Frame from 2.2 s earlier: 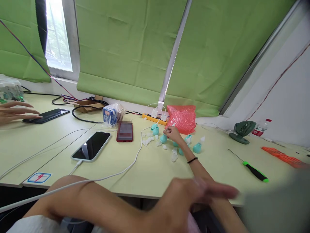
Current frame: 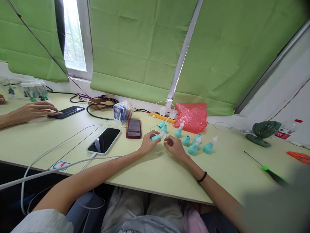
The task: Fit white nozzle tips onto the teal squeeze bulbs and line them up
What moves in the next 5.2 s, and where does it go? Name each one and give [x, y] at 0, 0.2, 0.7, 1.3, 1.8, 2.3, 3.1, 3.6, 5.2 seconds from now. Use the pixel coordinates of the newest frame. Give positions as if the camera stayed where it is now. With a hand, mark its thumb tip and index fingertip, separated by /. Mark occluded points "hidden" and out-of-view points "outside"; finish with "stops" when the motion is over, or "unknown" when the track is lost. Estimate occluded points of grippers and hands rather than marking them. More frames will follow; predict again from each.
teal squeeze bulb: [155, 138] [153, 137] [151, 138] [151, 134] [154, 141] [153, 143] [155, 141] [157, 140] [178, 131]
white nozzle tip: hidden hidden [162, 144] [156, 147] [166, 138] [166, 141] [165, 142] [166, 139] [180, 122]
left hand: [160, 139]/[160, 134] [158, 132]/[158, 131] [156, 131]/[155, 131] [157, 131]/[156, 131] [162, 141]/[160, 144] [162, 142]/[160, 145] [163, 144]/[160, 148] [165, 142]/[163, 143] [157, 137]/[161, 131]
right hand: [165, 141]/[164, 140] [158, 150]/[156, 140] [163, 147]/[163, 145] [156, 151]/[152, 149] [166, 139]/[167, 135] [168, 144]/[165, 139] [168, 144]/[165, 140] [168, 138]/[166, 139] [180, 120]/[179, 123]

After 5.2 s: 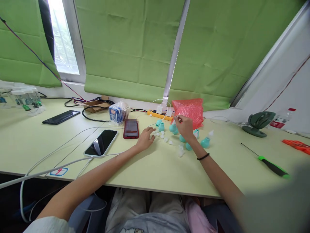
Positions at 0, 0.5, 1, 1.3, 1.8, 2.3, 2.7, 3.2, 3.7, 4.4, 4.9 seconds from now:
left hand: [154, 136]/[157, 130] [154, 141]/[159, 135] [152, 139]/[158, 135] [152, 140]/[157, 136] [157, 139]/[158, 138] [155, 138]/[159, 131] [156, 136]/[158, 134] [155, 138]/[156, 138] [155, 139]/[157, 134] [160, 140]/[160, 132] [161, 140]/[160, 133]

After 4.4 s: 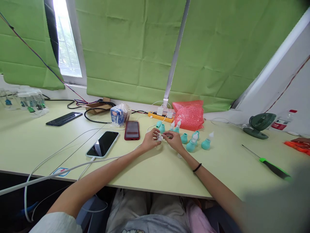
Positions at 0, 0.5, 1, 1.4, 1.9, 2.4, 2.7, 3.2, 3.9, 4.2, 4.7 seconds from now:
translucent white nozzle collar: [160, 137] [159, 137] [159, 137] [158, 136] [159, 137] [160, 137] [160, 137] [160, 135] [159, 136] [160, 136] [153, 134]
right hand: [163, 135]/[162, 134] [163, 137]/[159, 133] [162, 138]/[158, 133] [160, 142]/[158, 132] [161, 141]/[156, 134] [161, 141]/[159, 134] [161, 141]/[159, 134] [162, 136]/[160, 133] [160, 138]/[160, 134] [161, 138]/[160, 133] [178, 136]/[176, 130]

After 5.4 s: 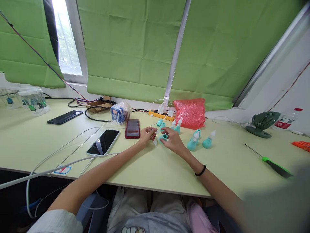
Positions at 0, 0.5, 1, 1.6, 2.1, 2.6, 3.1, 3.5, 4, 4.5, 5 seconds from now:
teal squeeze bulb: [163, 137] [160, 142] [166, 136] [166, 137] [166, 138] [167, 141] [171, 148] [170, 149] [170, 147] [169, 139] [167, 137]
translucent white nozzle collar: [155, 133] [155, 133] [159, 134] [161, 135] [162, 136] [161, 138] [162, 142] [162, 144] [162, 141] [168, 132] [166, 132]
left hand: [158, 129]/[157, 131] [158, 131]/[157, 131] [159, 130]/[157, 132] [162, 135]/[164, 135] [162, 137]/[162, 137] [164, 141]/[162, 139] [164, 146]/[163, 143] [163, 148]/[163, 145] [165, 145]/[166, 141] [153, 143]/[160, 141] [155, 138]/[157, 136]
right hand: [163, 139]/[161, 130] [160, 145]/[158, 138] [163, 138]/[163, 135] [165, 139]/[165, 138] [167, 139]/[166, 138] [164, 143]/[164, 144] [164, 152]/[163, 150] [164, 154]/[163, 150] [164, 149]/[163, 147] [165, 135]/[165, 135] [162, 136]/[164, 138]

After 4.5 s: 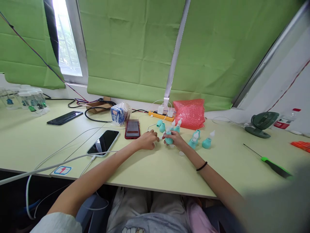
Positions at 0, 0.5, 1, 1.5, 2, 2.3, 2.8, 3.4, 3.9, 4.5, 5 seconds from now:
teal squeeze bulb: [169, 139] [166, 137] [165, 139] [165, 141] [164, 141] [165, 141] [163, 142] [161, 144] [165, 139] [166, 139] [170, 143]
translucent white nozzle collar: [168, 132] [166, 132] [165, 135] [164, 136] [164, 137] [164, 137] [163, 137] [161, 136] [161, 133] [161, 134] [163, 139]
white nozzle tip: hidden hidden [159, 130] [159, 131] [160, 131] [162, 132] [163, 133] [161, 130] [159, 130] [159, 131] [159, 137]
left hand: [153, 143]/[160, 141] [155, 138]/[156, 137] [160, 131]/[159, 131] [162, 132]/[161, 131] [162, 131]/[162, 131] [163, 133]/[163, 132] [164, 134]/[165, 133] [162, 131]/[162, 129] [160, 129]/[160, 128] [158, 131]/[158, 131] [157, 135]/[159, 135]
right hand: [164, 135]/[164, 135] [162, 136]/[164, 138] [161, 139]/[162, 140] [160, 140]/[162, 141] [160, 140]/[161, 142] [160, 140]/[162, 142] [160, 140]/[158, 138] [159, 138]/[157, 138] [161, 136]/[159, 138] [161, 136]/[160, 135] [162, 139]/[162, 143]

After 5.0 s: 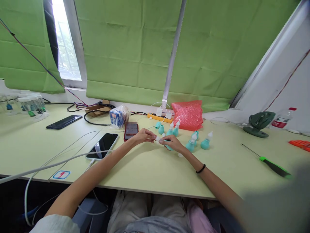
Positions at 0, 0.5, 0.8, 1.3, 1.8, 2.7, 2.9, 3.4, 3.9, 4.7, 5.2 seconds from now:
teal squeeze bulb: [168, 145] [171, 147] [171, 148] [167, 145] [167, 145] [155, 124] [157, 131] stops
translucent white nozzle collar: [161, 140] [162, 142] [162, 143] [160, 141] [161, 139] [157, 117] [159, 125] stops
white nozzle tip: [157, 138] [159, 141] [158, 142] [157, 140] [158, 137] [158, 113] [160, 121] stops
left hand: [156, 137]/[157, 137] [158, 142]/[161, 142] [157, 142]/[159, 144] [156, 139]/[159, 139] [157, 135]/[160, 135] [160, 112]/[159, 115] [161, 121]/[159, 124] [158, 127]/[156, 121] [157, 141]/[157, 141] [150, 138]/[152, 135] [154, 144]/[154, 144]
right hand: [160, 141]/[160, 145] [162, 143]/[161, 146] [161, 144]/[161, 148] [159, 142]/[160, 146] [159, 139]/[158, 143] [170, 129]/[169, 130] [165, 135]/[164, 135] [162, 143]/[160, 139] [161, 142]/[161, 141] [160, 145]/[160, 145] [160, 143]/[161, 144]

